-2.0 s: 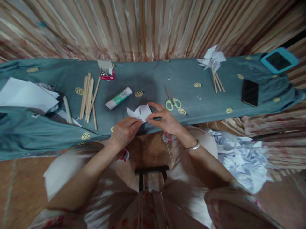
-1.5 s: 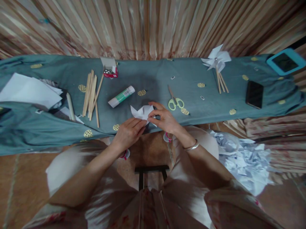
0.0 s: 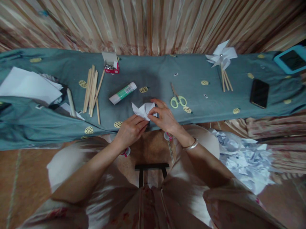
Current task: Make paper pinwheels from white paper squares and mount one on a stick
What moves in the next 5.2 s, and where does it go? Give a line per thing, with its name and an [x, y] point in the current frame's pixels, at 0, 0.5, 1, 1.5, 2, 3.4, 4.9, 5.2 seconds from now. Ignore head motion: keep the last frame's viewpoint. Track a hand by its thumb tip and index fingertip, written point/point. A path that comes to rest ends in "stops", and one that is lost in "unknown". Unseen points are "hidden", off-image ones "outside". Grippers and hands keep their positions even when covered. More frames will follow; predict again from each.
left hand: [147, 125]/[149, 123] [146, 125]/[149, 122] [146, 125]/[149, 122] [146, 124]/[148, 122] [146, 124]/[148, 122] [142, 125]/[147, 122] [137, 117]/[141, 115] [142, 119]/[144, 117]
right hand: [149, 116]/[149, 117] [151, 117]/[150, 118] [149, 117]/[148, 119] [150, 117]/[148, 118] [149, 117]/[144, 116] [149, 116]/[142, 116] [154, 109]/[149, 110] [153, 109]/[148, 111]

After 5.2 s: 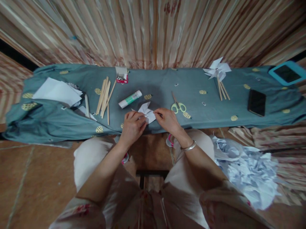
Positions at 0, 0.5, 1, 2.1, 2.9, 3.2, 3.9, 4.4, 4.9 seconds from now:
right hand: [156, 114]/[152, 115] [156, 116]/[150, 116] [152, 118]/[148, 116] [148, 117]/[147, 119] [149, 117]/[147, 119] [149, 117]/[147, 119] [149, 118]/[147, 120] [150, 117]/[144, 117] [150, 118]/[144, 118]

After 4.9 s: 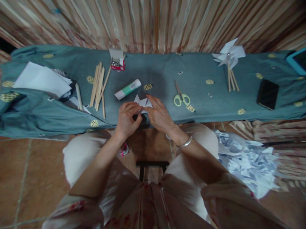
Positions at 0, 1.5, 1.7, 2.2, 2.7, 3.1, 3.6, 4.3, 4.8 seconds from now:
left hand: [139, 114]/[144, 109] [141, 111]/[144, 110] [141, 110]/[143, 108] [142, 109]/[144, 109] stops

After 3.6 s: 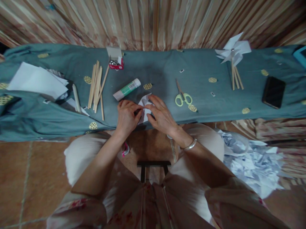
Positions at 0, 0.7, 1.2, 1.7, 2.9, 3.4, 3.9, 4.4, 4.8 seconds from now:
left hand: [142, 109]/[144, 110] [142, 109]/[144, 109] [143, 107]/[144, 109] [140, 108]/[137, 100] [134, 111]/[128, 101] [141, 110]/[132, 93] [147, 110]/[133, 93] [146, 108]/[133, 92] [146, 105]/[135, 93]
right hand: [149, 114]/[143, 108] [149, 114]/[142, 110] [150, 112]/[143, 111] [151, 113]/[143, 111] [151, 114]/[143, 111] [151, 114]/[143, 110] [152, 114]/[144, 109] [152, 112]/[142, 105] [152, 112]/[140, 102]

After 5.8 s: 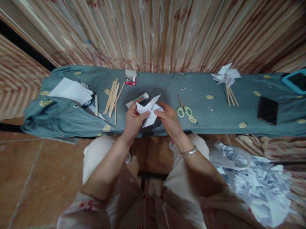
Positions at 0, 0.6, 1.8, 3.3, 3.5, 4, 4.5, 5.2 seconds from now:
white paper pinwheel: [150, 111] [152, 113] [152, 112] [148, 109] [145, 108] [126, 99] [127, 98] [128, 97]
left hand: [152, 113]/[143, 100] [155, 114]/[146, 101] [154, 114]/[147, 104] [150, 110]/[144, 103] [146, 109]/[140, 102] [125, 100]/[120, 95] [126, 98]/[122, 94] [127, 98]/[124, 94]
right hand: [154, 111]/[157, 102] [152, 113]/[155, 105] [151, 112]/[155, 105] [153, 108]/[156, 104] [155, 107]/[157, 104] [153, 107]/[152, 105] [148, 103]/[148, 101] [134, 80]/[131, 81]

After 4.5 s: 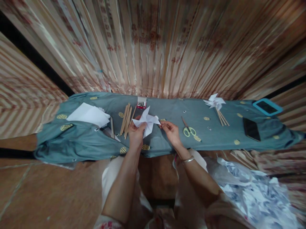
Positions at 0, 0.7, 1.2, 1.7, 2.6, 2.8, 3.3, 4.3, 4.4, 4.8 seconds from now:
white paper pinwheel: [147, 122] [147, 121] [146, 120] [146, 121] [146, 120] [150, 121] [156, 122] [155, 123] [153, 122] [146, 122]
left hand: [148, 122]/[141, 118] [148, 122]/[142, 117] [146, 121]/[141, 116] [146, 122]/[140, 116] [148, 122]/[141, 116] [151, 122]/[145, 117] [158, 123]/[152, 117] [156, 123]/[150, 118] [155, 123]/[148, 118] [147, 122]/[140, 117]
right hand: [161, 125]/[160, 123] [147, 105]/[143, 106] [141, 107]/[139, 107] unknown

